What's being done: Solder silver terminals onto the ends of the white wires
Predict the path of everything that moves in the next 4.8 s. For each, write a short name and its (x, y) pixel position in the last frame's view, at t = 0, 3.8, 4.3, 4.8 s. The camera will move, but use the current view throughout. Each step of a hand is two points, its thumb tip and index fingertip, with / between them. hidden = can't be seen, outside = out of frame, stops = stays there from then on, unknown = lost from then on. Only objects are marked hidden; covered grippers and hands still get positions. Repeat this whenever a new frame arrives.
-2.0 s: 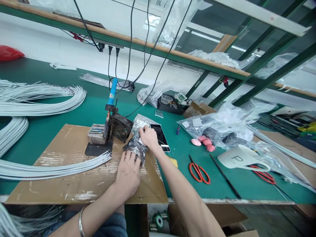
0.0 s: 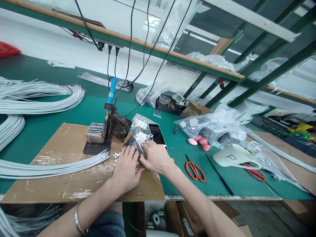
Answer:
flat bundle of white wires: (54, 170) (44, 172) (49, 164) hidden
left hand: (142, 165)/(140, 154) (63, 167)/(65, 160) (73, 160)/(66, 165) unknown

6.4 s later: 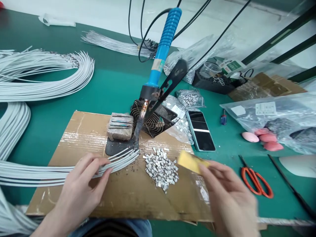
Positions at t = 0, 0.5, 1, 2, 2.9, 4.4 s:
yellow sponge with burnt edge: (193, 163) (219, 173) stops
single white wire: hidden (73, 181) (77, 200) (77, 200) (74, 206) (74, 209)
left hand: (106, 166)/(110, 165) (93, 181)/(102, 178) (99, 201)/(106, 189) (139, 216)/(127, 230) (133, 191)/(125, 207) (132, 184)/(128, 193)

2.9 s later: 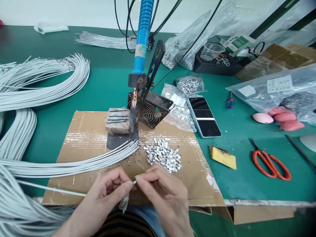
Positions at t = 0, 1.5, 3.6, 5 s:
orange-handled scissors: (270, 162) hidden (279, 153) (279, 153)
single white wire: (79, 194) (79, 197) (67, 200) (70, 202)
left hand: (133, 179)/(127, 195) (131, 173)/(129, 182) (121, 171)/(123, 184) (132, 181)/(121, 197)

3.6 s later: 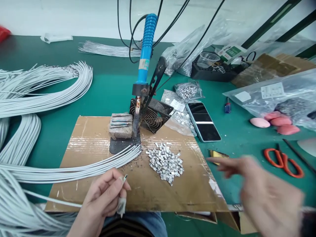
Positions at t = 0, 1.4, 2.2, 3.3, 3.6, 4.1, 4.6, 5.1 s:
single white wire: (74, 205) (76, 207) (82, 197) (81, 198) (83, 195) (83, 196) (84, 193) (85, 192)
small silver terminal: hidden hidden hidden hidden (145, 169) (136, 172) (135, 176) (143, 173)
thin solder wire: hidden (164, 201) (166, 188) (176, 194) (173, 191) (163, 188) (147, 173) (168, 188)
left hand: (127, 176)/(128, 189) (137, 186)/(125, 203) (136, 175)/(130, 183) (133, 169)/(128, 175) (135, 170)/(130, 176) (129, 174)/(131, 179) (139, 171)/(129, 179) (138, 175)/(130, 179)

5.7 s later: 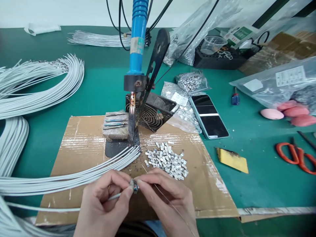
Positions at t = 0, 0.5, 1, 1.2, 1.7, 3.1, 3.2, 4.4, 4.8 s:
single white wire: (74, 210) (75, 208) (76, 205) (76, 202) (77, 190) (78, 180) stops
small silver terminal: (137, 184) (137, 184) (138, 174) (136, 167) (133, 154) (132, 146) (132, 145) stops
thin solder wire: (169, 201) (170, 201) (160, 183) (156, 178) (156, 176) (159, 169) stops
left hand: (138, 188)/(130, 194) (138, 188)/(129, 194) (134, 175)/(129, 182) (131, 168)/(127, 175) (127, 157)/(126, 163) (127, 149)/(127, 153) (127, 148)/(128, 152) (126, 148)/(126, 151) (124, 147)/(124, 151)
right hand: (138, 181)/(136, 190) (139, 180)/(134, 184) unknown

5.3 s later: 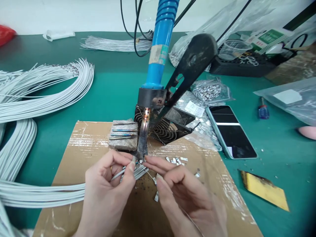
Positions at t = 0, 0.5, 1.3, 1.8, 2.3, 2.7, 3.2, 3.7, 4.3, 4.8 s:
right hand: (157, 172)/(160, 194) (157, 172)/(160, 194) (157, 173)/(160, 193) (155, 173)/(162, 192) (154, 171)/(161, 191) (154, 171)/(160, 191) (153, 173)/(159, 190) (153, 172)/(158, 191) (152, 171)/(155, 188) (151, 172)/(154, 190)

